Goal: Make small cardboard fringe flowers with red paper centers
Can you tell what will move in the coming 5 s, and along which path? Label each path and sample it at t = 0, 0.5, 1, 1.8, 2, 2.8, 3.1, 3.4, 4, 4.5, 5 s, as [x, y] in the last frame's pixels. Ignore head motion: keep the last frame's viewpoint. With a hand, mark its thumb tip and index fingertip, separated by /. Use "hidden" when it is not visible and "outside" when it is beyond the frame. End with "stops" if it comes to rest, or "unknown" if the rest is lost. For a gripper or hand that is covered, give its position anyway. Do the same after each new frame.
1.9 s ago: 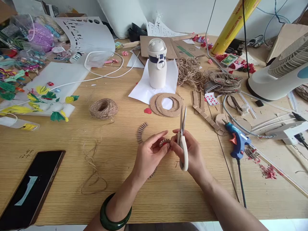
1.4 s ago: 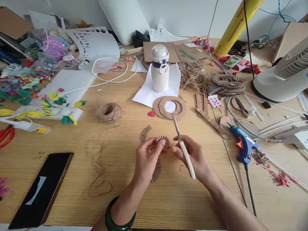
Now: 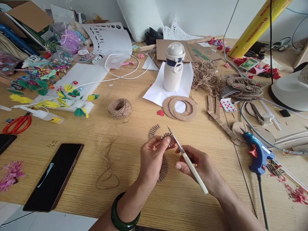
white-handled scissors: [187, 159] [186, 159] [187, 159] [188, 158] [188, 158] [189, 160] [189, 161] [190, 161] [190, 165] [192, 165] [194, 163]
cardboard fringe flower with red center: [168, 140] [168, 140] [168, 140] [169, 140] [170, 142] [170, 144] [169, 145] [168, 147] [165, 151] [164, 153] [163, 151]
left hand: [170, 136]/[169, 141] [170, 136]/[170, 140] [170, 137]/[170, 141] [172, 137]/[171, 141] [173, 139]/[172, 142] [174, 143]/[173, 144] [174, 144]/[174, 145] [174, 145]/[173, 147] [170, 151]/[172, 152] [170, 154]/[170, 157] [170, 152]/[170, 156]
right hand: [172, 163]/[176, 157] [172, 163]/[176, 158] [172, 163]/[177, 159] [175, 166]/[179, 159] [175, 166]/[179, 159] [176, 169]/[181, 161] [176, 170]/[181, 162] [176, 171]/[180, 162] [178, 174]/[185, 169] [180, 177]/[185, 169] [181, 173]/[187, 166]

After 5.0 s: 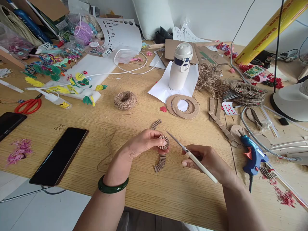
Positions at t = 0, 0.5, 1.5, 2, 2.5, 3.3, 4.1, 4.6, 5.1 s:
white-handled scissors: [191, 156] [196, 149] [208, 154] [197, 186] [197, 198] [250, 182] [217, 158] [221, 161] [221, 161]
cardboard fringe flower with red center: [163, 142] [165, 134] [159, 127] [162, 129] [161, 130] [161, 130] [173, 133] [153, 122] [143, 129]
left hand: [170, 143]/[169, 147] [168, 132]/[169, 135] [158, 132]/[164, 120] [160, 135]/[166, 124] [161, 135]/[166, 125] [162, 133]/[165, 124] [169, 138]/[176, 126] [153, 119]/[154, 115] [142, 130]/[145, 121]
right hand: [179, 163]/[184, 160] [185, 156]/[185, 151] [198, 159]/[202, 154] [207, 191]/[197, 175] [207, 206]/[202, 190] [241, 182]/[239, 179] [216, 156]/[217, 154] [220, 136]/[217, 131] [197, 157]/[192, 152]

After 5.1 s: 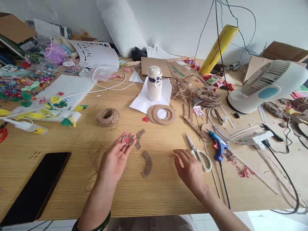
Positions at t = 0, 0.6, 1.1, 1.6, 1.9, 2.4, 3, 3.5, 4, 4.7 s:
cardboard fringe flower with red center: [128, 140] [133, 146] [136, 146] [152, 142] [155, 139] [159, 138] [162, 139] [176, 113] [177, 112] [177, 110]
curved corrugated cardboard strip: [148, 164] [148, 164] [152, 156] [169, 150] [164, 161] [159, 168] stops
left hand: [126, 141]/[128, 133] [131, 148]/[133, 139] [136, 149]/[137, 138] [150, 140]/[152, 134] [150, 136]/[154, 132] [159, 136]/[158, 132] [157, 138]/[158, 132] [138, 135]/[141, 130] [138, 134]/[142, 130] [131, 137]/[132, 130]
right hand: [176, 155]/[172, 152] [155, 155]/[153, 152] [154, 153]/[153, 152] [169, 143]/[167, 146] [164, 153]/[161, 155] [165, 144]/[164, 150] [164, 142]/[166, 149] [177, 114]/[177, 116] unknown

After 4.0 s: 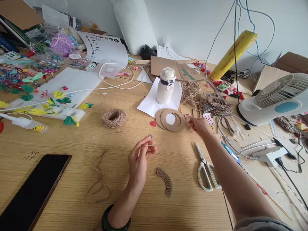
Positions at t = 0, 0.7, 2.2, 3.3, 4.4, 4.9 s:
curved corrugated cardboard strip: [166, 180] [164, 179] [168, 156] [174, 181] [173, 174] [174, 173]
left hand: [148, 142]/[150, 138] [141, 147]/[141, 138] [165, 154]/[165, 151] [176, 175]/[177, 182] [174, 172]/[175, 172] [174, 172]/[174, 172]

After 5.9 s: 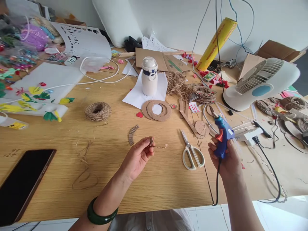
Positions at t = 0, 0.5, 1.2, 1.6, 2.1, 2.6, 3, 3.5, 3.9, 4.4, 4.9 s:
curved corrugated cardboard strip: [154, 143] [151, 134] [147, 132] stops
blue hot glue gun: [223, 134] [192, 124] [180, 139] [175, 139] [174, 140] [175, 141] [175, 141] [175, 142] stops
left hand: [152, 140]/[154, 139] [147, 132]/[148, 130] [146, 130]/[146, 129] [146, 131]/[148, 127] stops
right hand: [230, 138]/[217, 136] [189, 130]/[182, 126] [174, 149]/[169, 147] [169, 148]/[167, 151] [167, 150]/[167, 151] [167, 151]/[168, 153] [167, 150]/[167, 153] [166, 151]/[167, 154] stops

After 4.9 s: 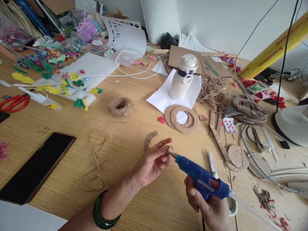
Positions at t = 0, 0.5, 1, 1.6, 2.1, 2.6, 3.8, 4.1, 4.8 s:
blue hot glue gun: [203, 177] [205, 175] [204, 176] [203, 177] [204, 175] [204, 176] [203, 177] [201, 178] [248, 165]
right hand: [189, 188]/[187, 188] [189, 185]/[188, 185] [189, 186]/[187, 185] [189, 187]/[187, 189] [189, 183]/[188, 186] [189, 183]/[187, 188] [188, 185]/[187, 190] [187, 187]/[186, 192] [244, 164]/[229, 164]

